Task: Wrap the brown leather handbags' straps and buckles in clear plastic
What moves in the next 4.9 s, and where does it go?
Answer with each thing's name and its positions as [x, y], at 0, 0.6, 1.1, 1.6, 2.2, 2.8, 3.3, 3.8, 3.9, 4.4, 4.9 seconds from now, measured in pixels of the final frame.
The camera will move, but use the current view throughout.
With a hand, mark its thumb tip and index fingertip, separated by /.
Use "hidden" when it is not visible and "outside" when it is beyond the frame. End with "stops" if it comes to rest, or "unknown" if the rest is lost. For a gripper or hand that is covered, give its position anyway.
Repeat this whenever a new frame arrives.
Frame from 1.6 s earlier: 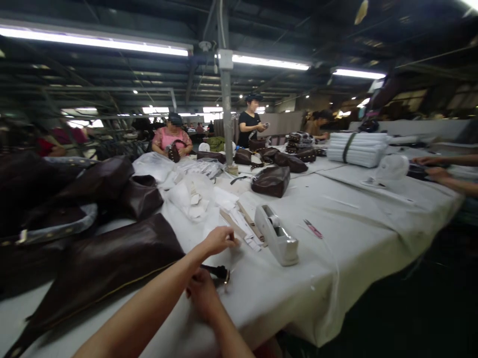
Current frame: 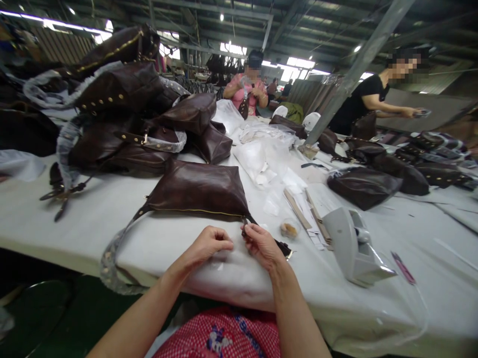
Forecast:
small clear plastic sleeve: [218, 259] [219, 257] [230, 244] [231, 245] [233, 247] [230, 250] [230, 244] [233, 243] [233, 241] [229, 244] [217, 254]
right hand: [244, 226]/[243, 231] [240, 230]/[243, 236] [237, 230]/[241, 233] [238, 227]/[246, 231] [240, 230]/[241, 235] [238, 215]/[237, 222] unknown

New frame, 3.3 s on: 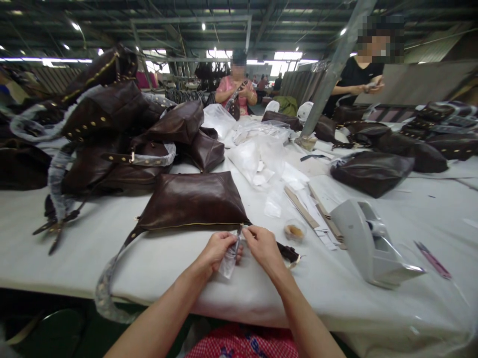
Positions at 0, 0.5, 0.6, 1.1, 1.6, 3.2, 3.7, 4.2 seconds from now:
brown leather handbag with gold zipper: [194, 202] [196, 201] [193, 201] [192, 203] [186, 212] [188, 211] [178, 211] [180, 213]
small clear plastic sleeve: [229, 258] [233, 255] [233, 253] [229, 257] [215, 271] [219, 257] [222, 251] [223, 252]
piece of clear tape: hidden hidden hidden hidden hidden hidden [385, 227] [409, 241]
left hand: [243, 235]/[237, 241] [238, 233]/[237, 236] [237, 233]/[237, 235] [236, 235]/[234, 238] [224, 261]/[221, 264] [223, 255]/[221, 260] [230, 251]/[222, 260] [231, 252]/[224, 261]

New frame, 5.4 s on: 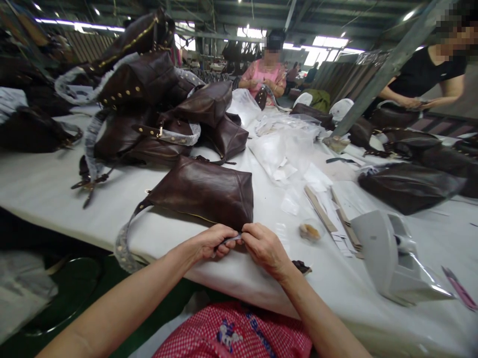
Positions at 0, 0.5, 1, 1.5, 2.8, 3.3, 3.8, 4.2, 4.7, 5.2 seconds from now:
small clear plastic sleeve: [232, 240] [236, 240] [228, 248] [230, 244] [238, 235] [243, 237] [242, 237] [243, 238] [236, 236] [241, 237]
right hand: [242, 238]/[243, 245] [241, 239]/[244, 247] [240, 234]/[242, 241] [260, 230]/[255, 233] [249, 232]/[243, 233] [251, 235]/[245, 233] [248, 234]/[245, 237] [250, 236]/[245, 235] [246, 233]/[243, 235] [245, 232]/[241, 229]

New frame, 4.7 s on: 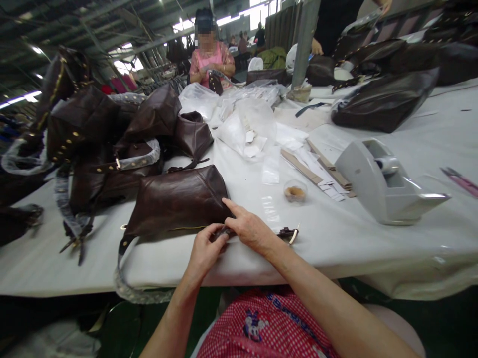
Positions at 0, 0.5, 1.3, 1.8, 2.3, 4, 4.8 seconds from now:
brown leather handbag with gold zipper: [181, 202] [180, 202] [179, 203] [175, 208] [174, 206] [186, 202] [167, 209]
small clear plastic sleeve: [221, 233] [226, 231] [222, 247] [225, 233] hidden [218, 243] [223, 230]
piece of clear tape: hidden hidden hidden hidden hidden [416, 178] [411, 238]
left hand: [228, 233]/[229, 230] [221, 234]/[231, 235] [228, 228]/[222, 234] [225, 237]/[225, 236] stops
right hand: [231, 225]/[229, 228] [229, 224]/[224, 223] [229, 228]/[228, 231] [232, 231]/[228, 234] [225, 226]/[225, 229] [416, 175]/[422, 186] [406, 231]/[417, 244]

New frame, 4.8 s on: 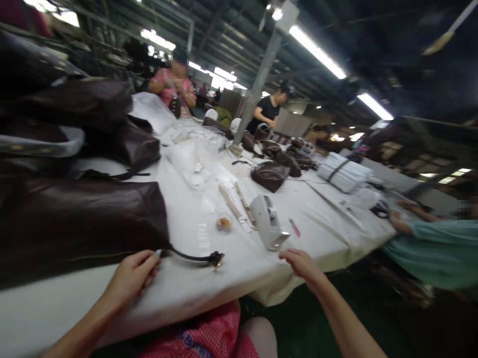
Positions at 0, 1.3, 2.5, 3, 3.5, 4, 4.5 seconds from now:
brown leather handbag with gold zipper: [82, 225] [93, 226] [91, 227] [88, 228] [85, 230] [85, 230] [93, 232]
small clear plastic sleeve: [158, 255] [161, 263] [157, 268] [164, 264] [163, 270] [161, 277] [152, 277]
piece of clear tape: [279, 256] [161, 262] hidden hidden hidden hidden hidden
left hand: [167, 254]/[159, 265] [159, 268]/[163, 276] [152, 271]/[154, 267] [156, 265]/[156, 265] [153, 270]/[155, 272] [154, 271]/[156, 273] [154, 280]/[153, 269]
right hand: [278, 251]/[281, 259] [162, 254]/[169, 262] [165, 264]/[161, 277] [168, 264]/[166, 263] [172, 269]/[169, 276] [160, 271]/[158, 276] [154, 267]/[162, 274]

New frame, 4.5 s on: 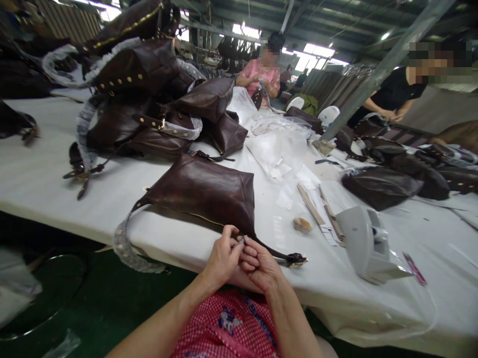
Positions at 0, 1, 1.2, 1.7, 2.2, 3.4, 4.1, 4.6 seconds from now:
left hand: [242, 245]/[241, 236] [237, 231]/[238, 239] [237, 231]/[237, 239] [243, 236]/[245, 241] [242, 232]/[245, 233] [240, 240]/[247, 236] [246, 240]/[241, 236] [246, 262]/[239, 252]

